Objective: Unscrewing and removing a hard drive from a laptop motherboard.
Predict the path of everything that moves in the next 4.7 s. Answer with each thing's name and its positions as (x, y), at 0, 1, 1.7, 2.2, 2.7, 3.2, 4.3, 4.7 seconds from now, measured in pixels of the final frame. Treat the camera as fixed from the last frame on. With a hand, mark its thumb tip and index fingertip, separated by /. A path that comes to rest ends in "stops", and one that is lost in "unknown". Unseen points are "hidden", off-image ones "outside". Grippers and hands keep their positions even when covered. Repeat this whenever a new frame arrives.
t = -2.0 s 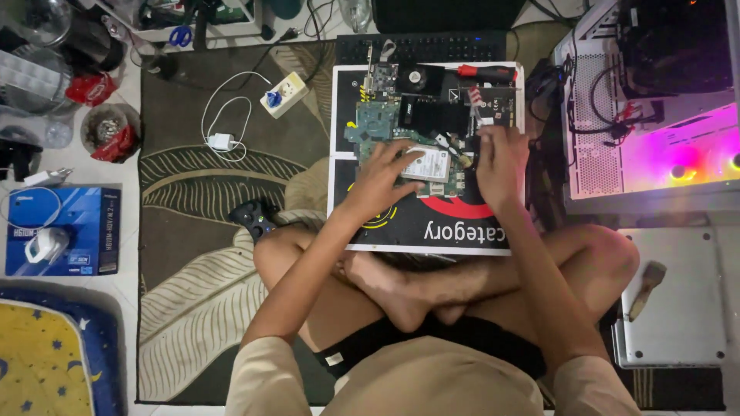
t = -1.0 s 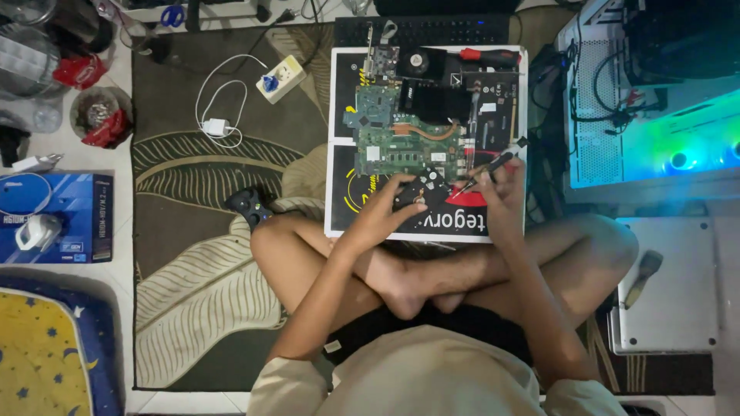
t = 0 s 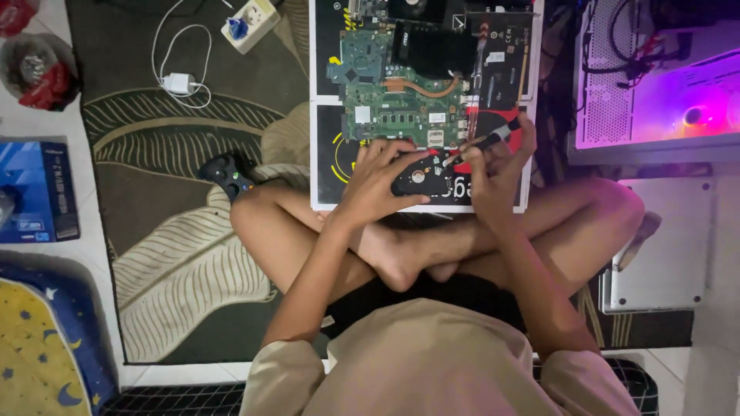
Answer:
slim black and silver precision screwdriver: (486, 141) (459, 161) (460, 169) (460, 166) (459, 166) (457, 163) (459, 168) (482, 151)
right hand: (474, 147)/(529, 117) (450, 165)/(470, 141) (444, 174)/(454, 177) (443, 174)/(460, 161) (443, 174)/(462, 158) (443, 178)/(463, 153) (446, 175)/(466, 161) (472, 159)/(508, 130)

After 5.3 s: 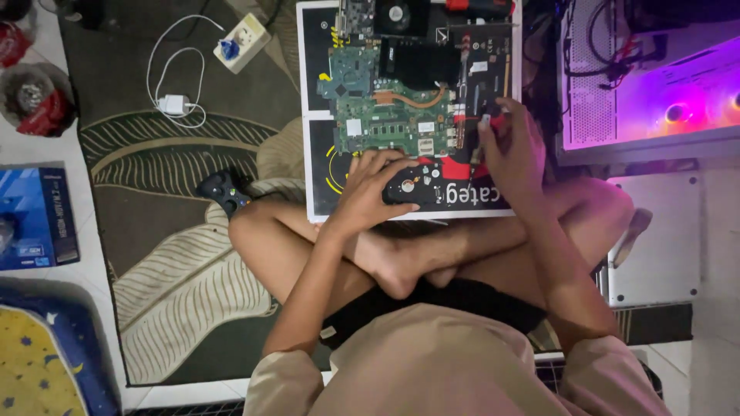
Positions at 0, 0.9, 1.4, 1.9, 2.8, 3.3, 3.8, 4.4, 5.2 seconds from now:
slim black and silver precision screwdriver: (479, 148) (471, 139) (471, 139) (471, 139) (471, 139) (461, 179) (471, 132) (460, 115) (460, 115)
red and black handled screwdriver: (474, 5) (490, 97) (500, 153) (518, 153) (486, 126) (470, 134) (495, 117) (494, 138) (477, 139)
left hand: (411, 210)/(419, 162) (411, 208)/(415, 168) (420, 204)/(418, 159) (420, 199)/(419, 164) (415, 187)/(413, 160) (411, 182)/(411, 160) (419, 202)/(417, 158) (416, 204)/(419, 175) (416, 205)/(421, 178)
right hand: (485, 129)/(499, 100) outside (509, 150)/(533, 122) (519, 147)/(564, 115) (463, 130)/(481, 138) (465, 167)/(472, 183) (471, 122)/(488, 131) (485, 144)/(535, 107) (466, 148)/(506, 112)

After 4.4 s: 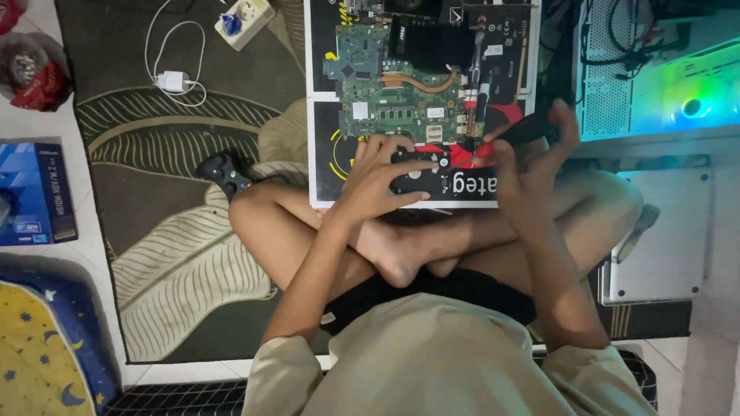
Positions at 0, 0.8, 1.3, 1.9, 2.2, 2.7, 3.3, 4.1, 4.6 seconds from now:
red and black handled screwdriver: (516, 134) (496, 135) (460, 153) (460, 157) (465, 156) (460, 160) (454, 165) (447, 158) (457, 142)
left hand: (426, 198)/(430, 168) (426, 199)/(432, 172) (426, 198)/(431, 171) (427, 199)/(429, 172) (441, 186)/(448, 169) (437, 176)/(440, 166) (437, 189)/(440, 162) (433, 167)/(438, 158) (438, 170)/(441, 161)
right hand: (503, 140)/(559, 103) (482, 143)/(526, 107) (447, 174)/(457, 153) (453, 178)/(454, 167) (455, 171)/(459, 159) (452, 169)/(447, 157) (455, 180)/(443, 179) (443, 165)/(457, 132) (468, 162)/(446, 144)

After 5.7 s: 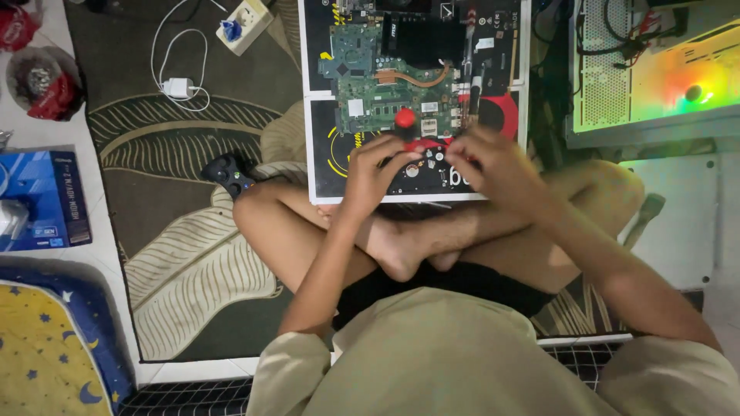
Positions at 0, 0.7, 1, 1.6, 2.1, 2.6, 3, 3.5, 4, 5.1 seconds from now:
red and black handled screwdriver: (407, 131) (407, 142) (407, 141) (412, 139) (471, 135) (476, 129) (474, 126) (471, 131) (467, 131) (463, 137)
left hand: (419, 157)/(418, 156) (411, 164)/(413, 161) (409, 164)/(412, 163) (413, 165)/(416, 164) (445, 171)/(447, 166) (437, 160)/(444, 155) (440, 162)/(445, 156) (441, 163)/(445, 157) (439, 163)/(443, 158) (447, 175)/(441, 161)
right hand: (451, 160)/(452, 154) (431, 167)/(441, 168) (440, 169)/(439, 164) (438, 173)/(441, 167) (438, 158)/(440, 127) (452, 148)/(488, 102) (447, 144)/(484, 93) (449, 148)/(483, 100) (446, 149)/(479, 101) (456, 166)/(431, 144)

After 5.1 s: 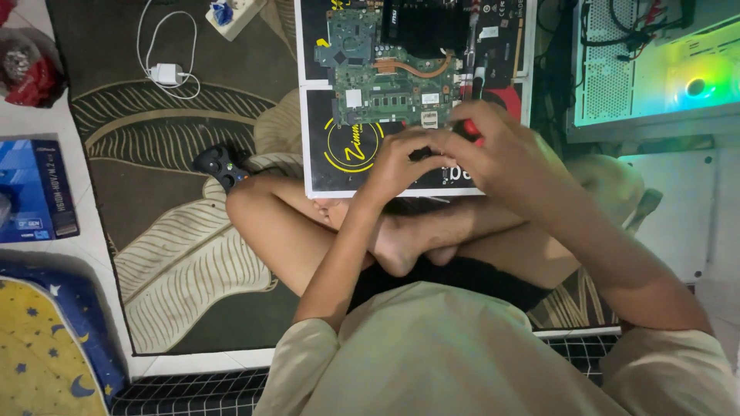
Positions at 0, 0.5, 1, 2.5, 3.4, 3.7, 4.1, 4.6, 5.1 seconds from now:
2.5-inch laptop hard drive: (428, 173) (428, 171) (430, 166) (432, 168) (433, 155) (439, 147) (436, 149) (439, 164) (413, 170)
red and black handled screwdriver: (468, 128) (446, 114) (410, 114) (409, 111) (417, 104) (420, 96) (420, 96) (447, 95) (531, 165)
left hand: (448, 166)/(442, 152) (446, 156)/(438, 149) (440, 145)/(434, 145) (443, 144)/(441, 141) (451, 141)/(448, 133) (454, 133)/(453, 127) (453, 135)/(453, 127) (441, 161)/(445, 164) (420, 194)/(414, 141)
right hand: (460, 159)/(435, 136) (476, 133)/(472, 126) (444, 158)/(442, 158) (444, 157)/(451, 158) outside outside outside (601, 158)/(608, 124) (504, 176)/(490, 165)

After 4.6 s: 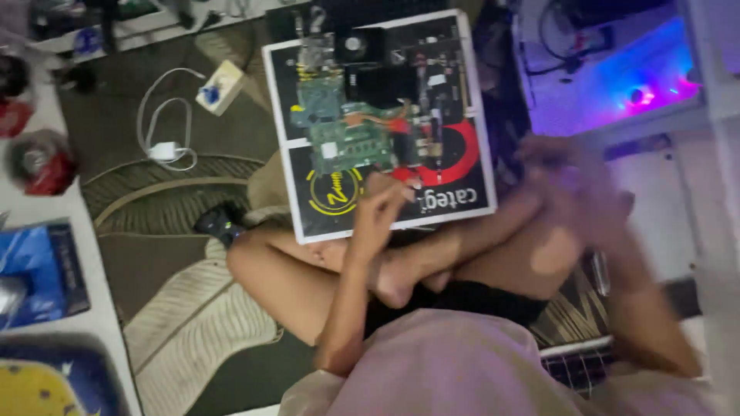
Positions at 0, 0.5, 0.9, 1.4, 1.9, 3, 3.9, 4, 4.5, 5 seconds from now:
2.5-inch laptop hard drive: (405, 201) (386, 210) (383, 206) (395, 237) (392, 235) (393, 235) (392, 226) (392, 227) (398, 228) (349, 224)
red and black handled screwdriver: (400, 144) (486, 191) (479, 196) (472, 181) (466, 180) (464, 180) (464, 179) (464, 179) (464, 174) (425, 153)
left hand: (406, 199)/(410, 201) (397, 230)/(383, 185) (397, 226)/(375, 189) (352, 241)/(413, 237) (337, 241)/(412, 237) (333, 238)/(421, 247) (339, 236)/(423, 225) (340, 236)/(423, 226) (354, 229)/(425, 227) (361, 229)/(353, 216)
right hand: (535, 176)/(533, 148) (465, 204)/(454, 196) (464, 207)/(468, 190) (457, 185)/(463, 180) (447, 192)/(455, 182) (445, 196)/(453, 183) (445, 190)/(454, 179) (444, 188)/(453, 178) (456, 184)/(448, 180) (416, 167)/(427, 144)

